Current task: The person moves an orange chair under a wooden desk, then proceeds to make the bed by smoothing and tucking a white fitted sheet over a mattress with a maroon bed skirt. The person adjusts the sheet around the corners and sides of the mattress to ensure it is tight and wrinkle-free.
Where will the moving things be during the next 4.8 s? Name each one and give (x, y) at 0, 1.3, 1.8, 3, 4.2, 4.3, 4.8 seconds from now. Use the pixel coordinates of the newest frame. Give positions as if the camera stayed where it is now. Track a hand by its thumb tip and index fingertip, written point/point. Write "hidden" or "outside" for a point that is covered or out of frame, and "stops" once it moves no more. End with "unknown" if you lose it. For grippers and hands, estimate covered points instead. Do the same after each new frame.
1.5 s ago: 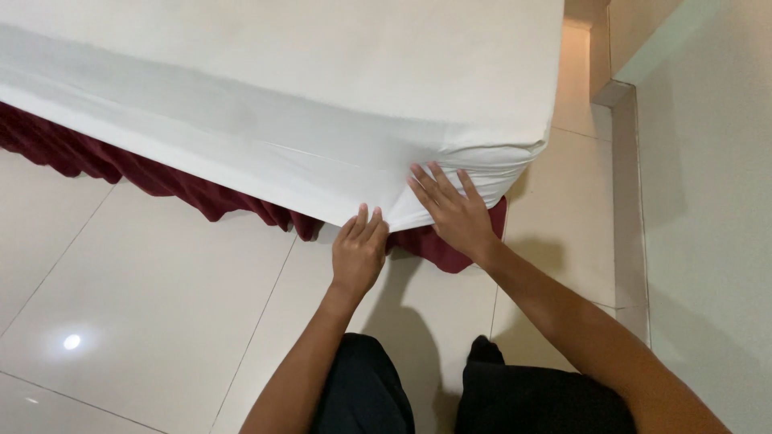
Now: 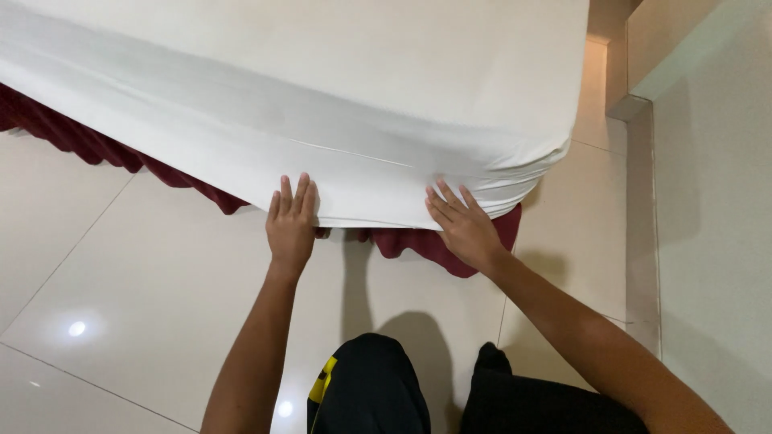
white fitted sheet: (326, 90) (335, 71) (344, 85) (321, 97) (329, 100) (333, 105) (346, 115)
left hand: (302, 207)/(310, 183) (299, 228)/(306, 214) (304, 215)/(312, 196) (305, 217)/(314, 200) (431, 239)/(451, 222) (434, 233)/(452, 217) (444, 232)/(456, 222)
right hand: (446, 230)/(426, 200) (353, 229)/(324, 220) (348, 220)/(323, 206) (451, 213)/(430, 192) (460, 221)/(449, 203) (464, 218)/(454, 200) (477, 229)/(476, 221)

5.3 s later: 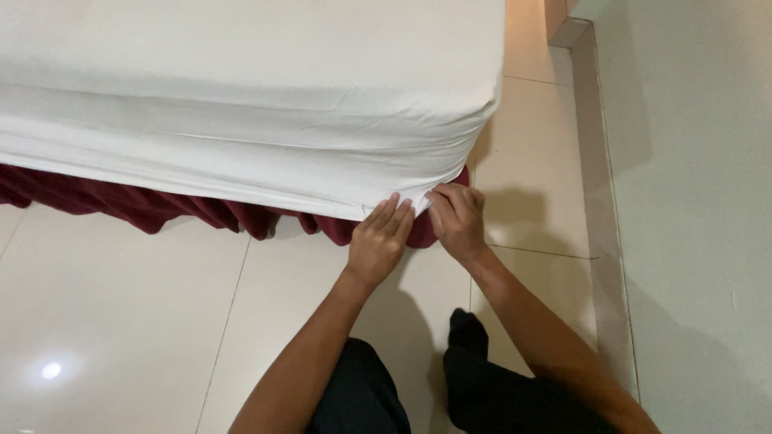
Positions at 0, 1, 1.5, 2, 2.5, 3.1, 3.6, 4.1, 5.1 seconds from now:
white fitted sheet: (265, 94) (263, 96) (235, 60) (207, 27) (175, 1) outside outside outside outside
left hand: (400, 223)/(409, 210) (394, 215)/(405, 199) (413, 231)/(423, 198) (483, 125)/(475, 81) (473, 117)/(476, 98) (462, 139)/(481, 122) (466, 109)/(470, 88) outside unknown
right hand: (433, 202)/(430, 195) (425, 213)/(423, 207) (454, 223)/(449, 202) (481, 149)/(477, 86) (487, 124)/(480, 104) (499, 129)/(494, 115) (492, 70)/(489, 64) outside unknown

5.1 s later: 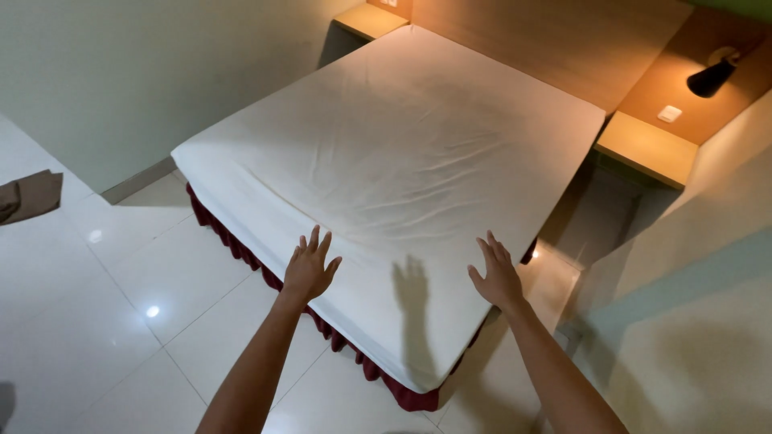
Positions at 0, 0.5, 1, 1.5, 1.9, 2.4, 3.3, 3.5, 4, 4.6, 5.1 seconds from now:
white fitted sheet: (398, 181) (398, 181) (398, 181) (398, 181) (398, 181) (398, 181) (398, 181) (398, 181) (398, 181) (262, 184) (259, 182)
left hand: (339, 257)/(327, 232) (242, 233)/(232, 210) (213, 195)/(206, 174) (238, 159)/(235, 139) (261, 145)/(263, 127) (271, 142)/(284, 129) (241, 183)/(259, 174) (237, 198)/(255, 190) (236, 246)/(254, 238) (251, 244)/(257, 243) (243, 246)/(254, 240)
right hand: (469, 268)/(480, 238) (386, 232)/(393, 203) (362, 209)/(370, 183) (372, 184)/(383, 161) (382, 187)/(397, 165) (339, 216)/(360, 201) (238, 249)/(260, 244) (233, 254)/(254, 248) (243, 269)/(261, 266) (256, 254)/(260, 249) (253, 254)/(256, 251)

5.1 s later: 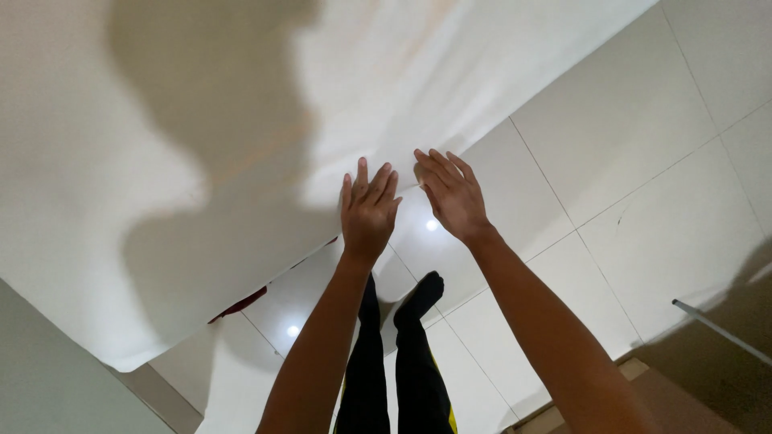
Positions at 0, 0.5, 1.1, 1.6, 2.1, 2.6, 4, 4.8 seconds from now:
white fitted sheet: (253, 127) (223, 140) (139, 271) outside outside hidden hidden hidden
left hand: (400, 201)/(394, 177) (385, 195)/(395, 183) (346, 225)/(342, 212) (356, 224)/(358, 212) (345, 224)/(348, 210) (328, 244)/(314, 211) (492, 35)/outside outside
right hand: (426, 182)/(422, 175) (422, 184)/(419, 176) (385, 208)/(373, 184) (386, 214)/(384, 213) (397, 206)/(394, 206) (435, 234)/(429, 213) outside outside

